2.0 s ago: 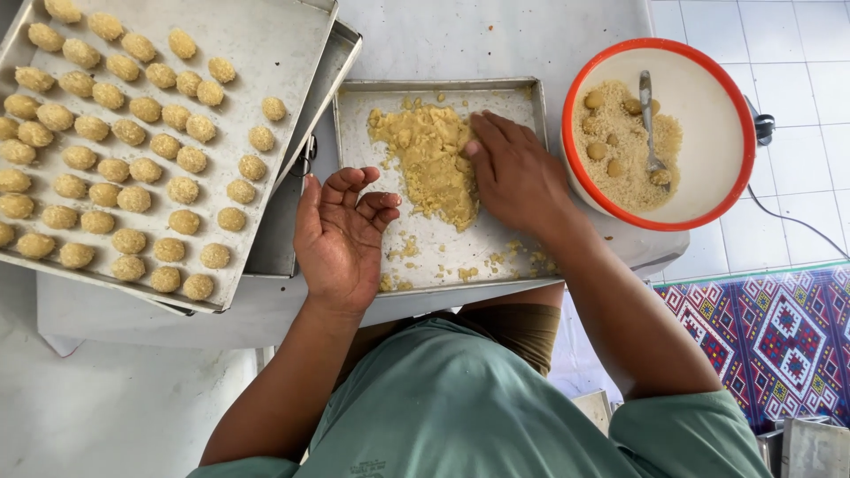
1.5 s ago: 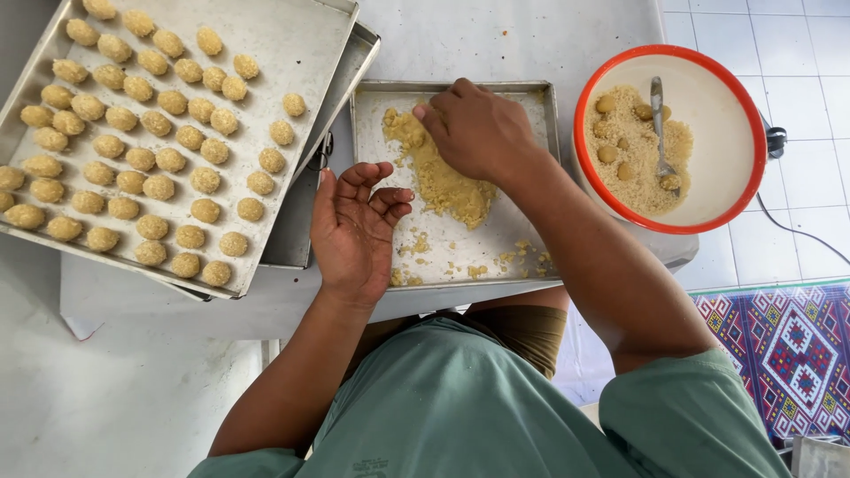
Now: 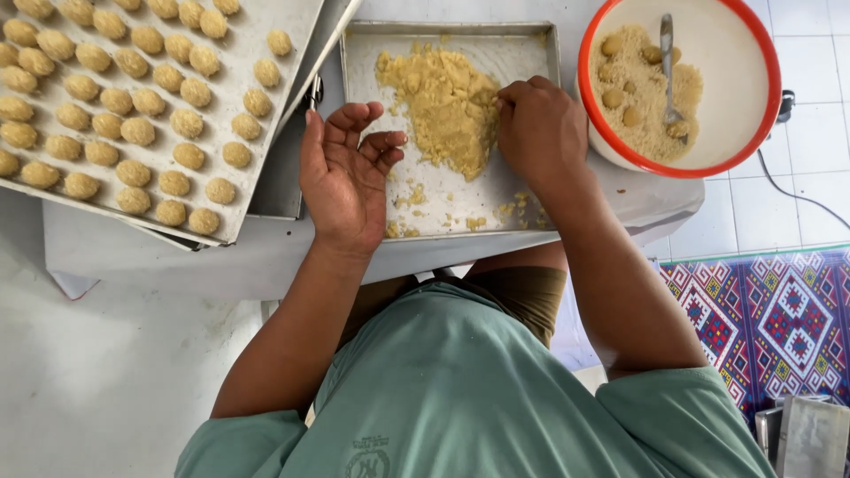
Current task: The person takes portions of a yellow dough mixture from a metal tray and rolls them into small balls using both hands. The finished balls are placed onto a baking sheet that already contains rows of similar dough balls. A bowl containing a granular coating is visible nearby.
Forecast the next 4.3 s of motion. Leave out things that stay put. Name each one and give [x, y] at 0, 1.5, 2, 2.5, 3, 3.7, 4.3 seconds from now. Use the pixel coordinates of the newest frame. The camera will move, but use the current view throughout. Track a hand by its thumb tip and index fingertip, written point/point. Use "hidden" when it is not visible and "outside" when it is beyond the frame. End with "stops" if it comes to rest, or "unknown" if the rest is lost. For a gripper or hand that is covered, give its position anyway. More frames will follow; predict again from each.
left hand: [312, 116]/[364, 113] [312, 121]/[364, 120] [243, 133]/[304, 130] [247, 155]/[307, 148] [256, 148]/[316, 145] [297, 151]/[354, 157] [294, 153]/[351, 156]
right hand: [508, 102]/[503, 102] [521, 208]/[502, 179] [403, 195]/[386, 187] [359, 174]/[359, 159] [365, 211]/[368, 215] [450, 194]/[433, 186] [449, 190]/[433, 182]

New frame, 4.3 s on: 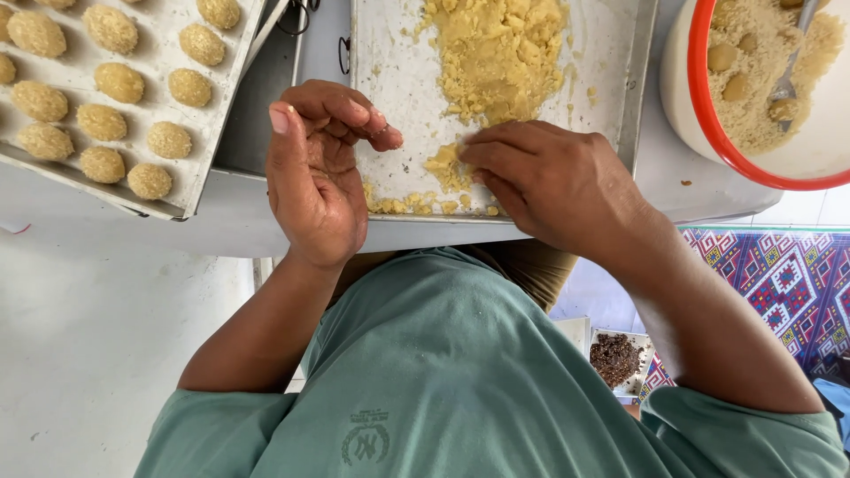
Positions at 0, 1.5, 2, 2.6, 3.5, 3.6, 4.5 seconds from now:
small yellow dough portion: hidden [485, 177] [498, 184] [513, 192] [513, 192] [511, 199] [496, 210]
left hand: [273, 116]/[357, 121] [275, 117]/[356, 121] [278, 118]/[370, 128] [294, 111]/[383, 124] [303, 114]/[385, 125] [319, 107]/[386, 118] [376, 123]/[398, 133]
right hand: [481, 168]/[462, 153] [531, 178]/[494, 161] [467, 189]/[417, 199] [546, 168]/[510, 164] [558, 203]/[500, 209] [548, 205]/[496, 211] [534, 202]/[500, 200]

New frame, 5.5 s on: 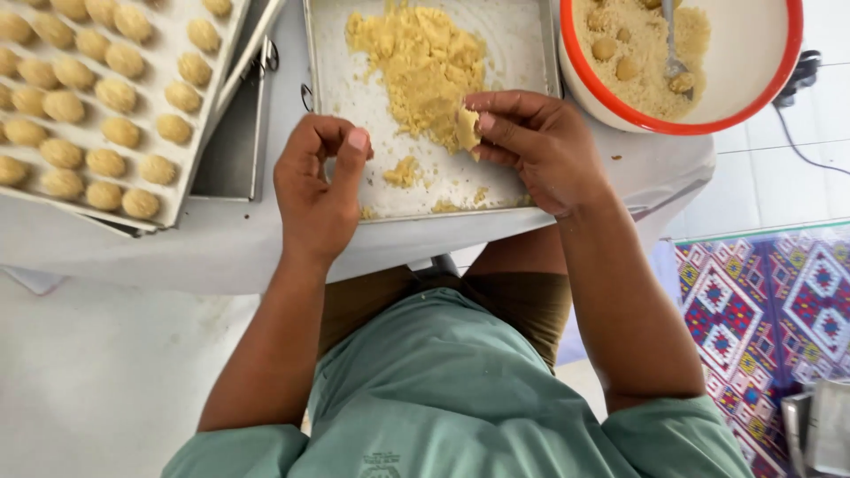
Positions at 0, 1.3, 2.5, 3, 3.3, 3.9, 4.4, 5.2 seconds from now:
small yellow dough portion: [466, 127] [397, 120] hidden hidden hidden hidden hidden hidden
left hand: [361, 129]/[363, 148] [362, 34]/[418, 40] [292, 43]/[356, 110] [307, 45]/[361, 107] [310, 12]/[370, 101] [373, 44]/[397, 134] [372, 48]/[399, 137] [362, 69]/[409, 140]
right hand: [484, 116]/[477, 98] [425, 114]/[392, 107] [425, 95]/[430, 100] [423, 108]/[426, 111] [452, 79]/[435, 71] [441, 97]/[433, 96] [440, 100]/[430, 97] [436, 101]/[433, 103]

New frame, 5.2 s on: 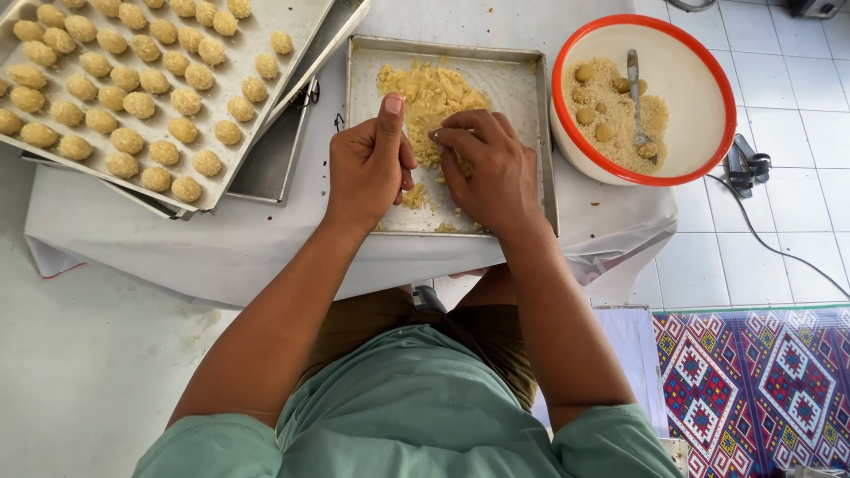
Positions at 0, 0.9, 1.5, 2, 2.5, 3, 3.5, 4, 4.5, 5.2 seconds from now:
left hand: [390, 104]/[417, 167] [394, 106]/[420, 167] [404, 113]/[425, 174] [415, 124]/[429, 183] [433, 132]/[438, 189] [433, 134]/[435, 190] [429, 137]/[433, 191] [430, 138]/[435, 192] [423, 131]/[430, 188] [430, 140]/[432, 195]

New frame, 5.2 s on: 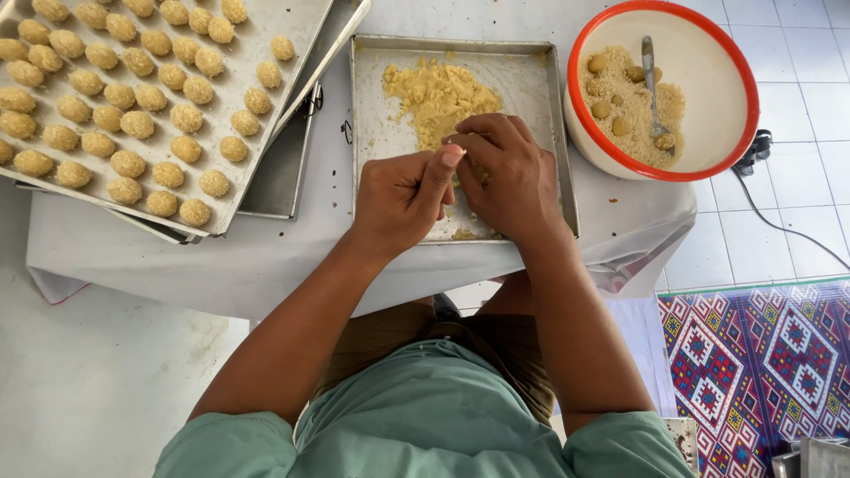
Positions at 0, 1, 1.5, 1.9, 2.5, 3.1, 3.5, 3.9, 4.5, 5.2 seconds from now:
small yellow dough portion: hidden hidden hidden hidden [406, 73] [405, 77] [404, 81] [404, 90] [406, 104] [407, 106]
left hand: [451, 153]/[452, 208] outside/[423, 65] [421, 16]/[430, 83] [397, 15]/[422, 57] [374, 24]/[420, 34] [380, 25]/[440, 38] [369, 19]/[444, 25] [369, 15]/[454, 31] [367, 12]/[445, 39] [351, 17]/[425, 40]
right hand: [461, 152]/[450, 149] [455, 90]/[444, 83] [459, 70]/[444, 67] [455, 30]/[440, 25] [437, 74]/[414, 50] [427, 88]/[405, 79] [428, 93]/[406, 90] [434, 95]/[406, 97] [425, 96]/[400, 86] [407, 118]/[409, 116]

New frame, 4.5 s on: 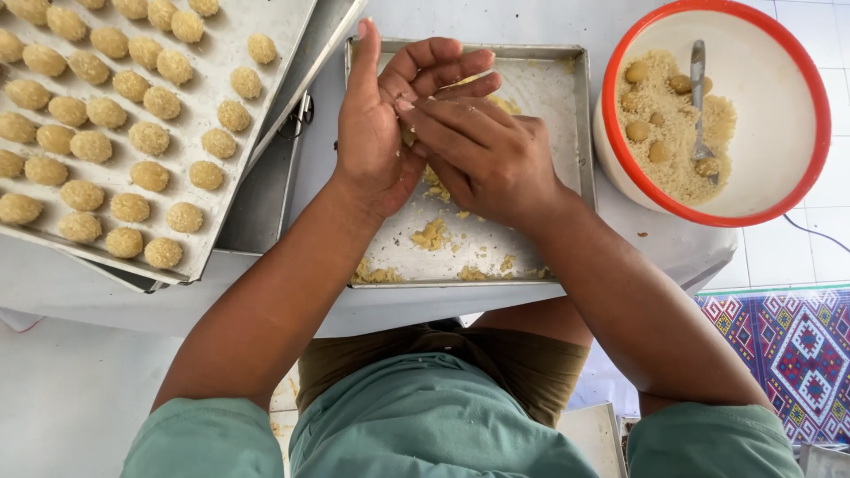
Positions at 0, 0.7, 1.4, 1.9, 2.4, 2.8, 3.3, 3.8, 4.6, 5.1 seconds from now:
small yellow dough portion: [408, 134] [409, 135] hidden hidden [406, 126] [402, 137] [495, 102] [512, 87] [533, 84] [540, 80]
left hand: [361, 24]/[459, 56] [343, 28]/[434, 54] [343, 29]/[446, 55] [355, 28]/[444, 60] [337, 28]/[430, 45] [334, 30]/[427, 43] [326, 36]/[409, 41] [344, 29]/[425, 50] [372, 34]/[436, 65] [367, 36]/[437, 68]
right hand: [432, 124]/[401, 113] [409, 148]/[411, 146] [424, 126]/[407, 128] [425, 134]/[407, 138] [412, 128]/[405, 100] [415, 134]/[402, 124] [497, 63]/[481, 103] [525, 55]/[498, 87] [549, 59]/[519, 61] [569, 45]/[565, 110]

